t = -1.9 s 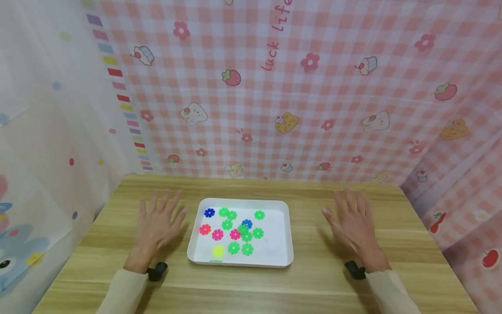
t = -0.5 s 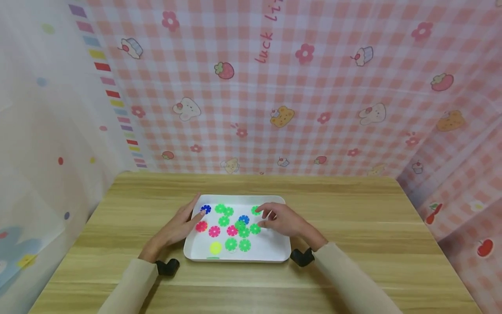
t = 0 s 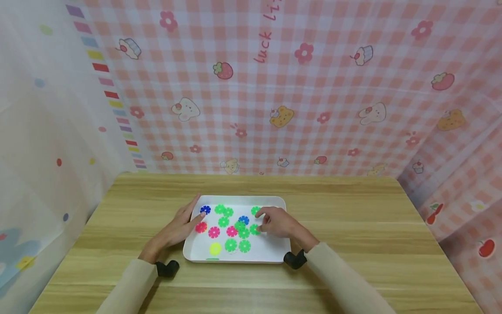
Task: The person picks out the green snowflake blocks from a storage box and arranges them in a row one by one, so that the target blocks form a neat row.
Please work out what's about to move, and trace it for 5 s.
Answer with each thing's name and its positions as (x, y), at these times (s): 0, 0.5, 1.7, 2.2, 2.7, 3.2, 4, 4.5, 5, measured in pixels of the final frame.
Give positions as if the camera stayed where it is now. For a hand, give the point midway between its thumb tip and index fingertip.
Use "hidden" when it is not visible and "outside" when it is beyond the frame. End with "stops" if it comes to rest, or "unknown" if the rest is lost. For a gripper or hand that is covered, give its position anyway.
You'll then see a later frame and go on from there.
green snowflake block: (254, 229) (255, 229) (258, 231) (256, 231) (268, 215) (295, 209) (298, 215) stops
right hand: (255, 221) (253, 227) (255, 227) (255, 225) (266, 213) (293, 206) (296, 211) stops

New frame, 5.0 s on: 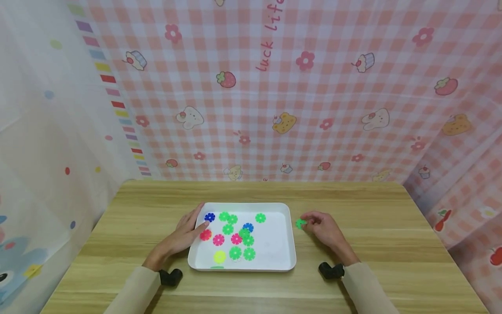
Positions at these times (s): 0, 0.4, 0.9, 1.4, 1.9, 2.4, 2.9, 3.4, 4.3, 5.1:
right hand: (299, 220) (299, 219) (293, 211) (270, 206) (260, 212) (260, 214) (259, 215) (259, 218) stops

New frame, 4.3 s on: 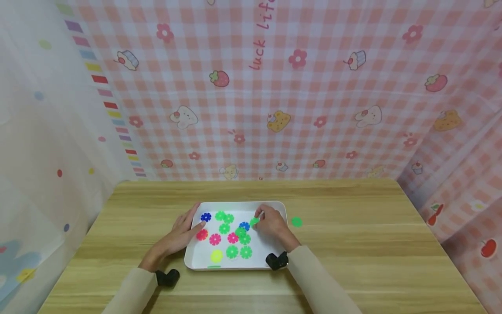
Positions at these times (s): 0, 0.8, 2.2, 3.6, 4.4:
green snowflake block: (255, 222) (256, 222) (305, 214) (308, 220) (308, 223)
right hand: (254, 219) (254, 218) (301, 211) (306, 216) (300, 209)

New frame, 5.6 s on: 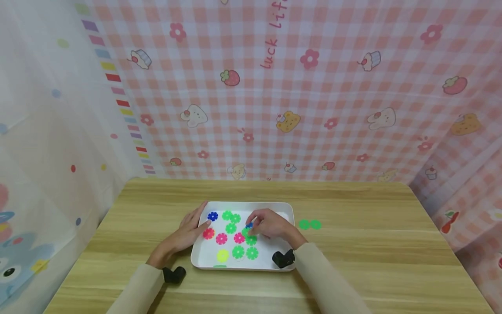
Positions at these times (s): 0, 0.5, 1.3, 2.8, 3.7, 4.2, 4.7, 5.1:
green snowflake block: (246, 232) (247, 232) (248, 231) (293, 212) (328, 225) stops
right hand: (247, 226) (245, 227) (245, 228) (289, 207) (323, 218) stops

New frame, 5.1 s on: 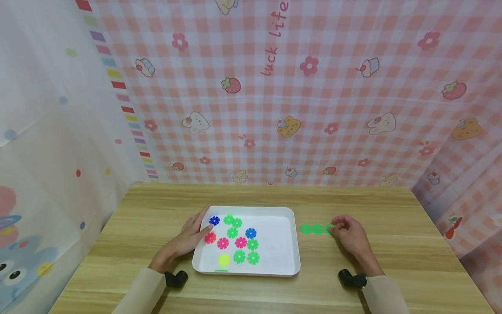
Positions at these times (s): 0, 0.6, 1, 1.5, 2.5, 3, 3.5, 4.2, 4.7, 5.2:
green snowflake block: (253, 244) (253, 244) (253, 244) (253, 244) (253, 244) (253, 244) (254, 243) (257, 243) (264, 233) (287, 221)
right hand: (326, 222) (326, 217) (304, 204) (264, 213) (250, 240) (250, 241) (252, 240) (254, 237) (260, 226) (284, 215)

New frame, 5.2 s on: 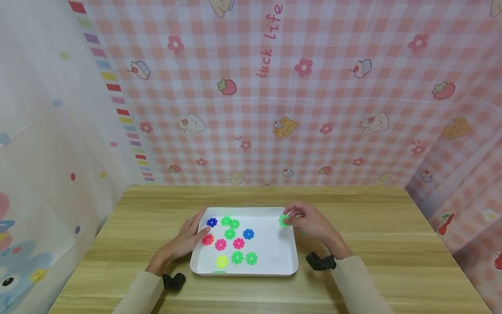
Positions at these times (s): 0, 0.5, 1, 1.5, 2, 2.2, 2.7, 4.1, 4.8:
green snowflake block: (284, 221) (315, 219) (333, 223) (337, 226) (337, 228) (337, 228) (337, 228) hidden (337, 229)
right hand: (281, 215) (310, 214) (329, 217) (332, 220) (333, 220) (333, 219) (332, 220) (301, 209) (257, 233)

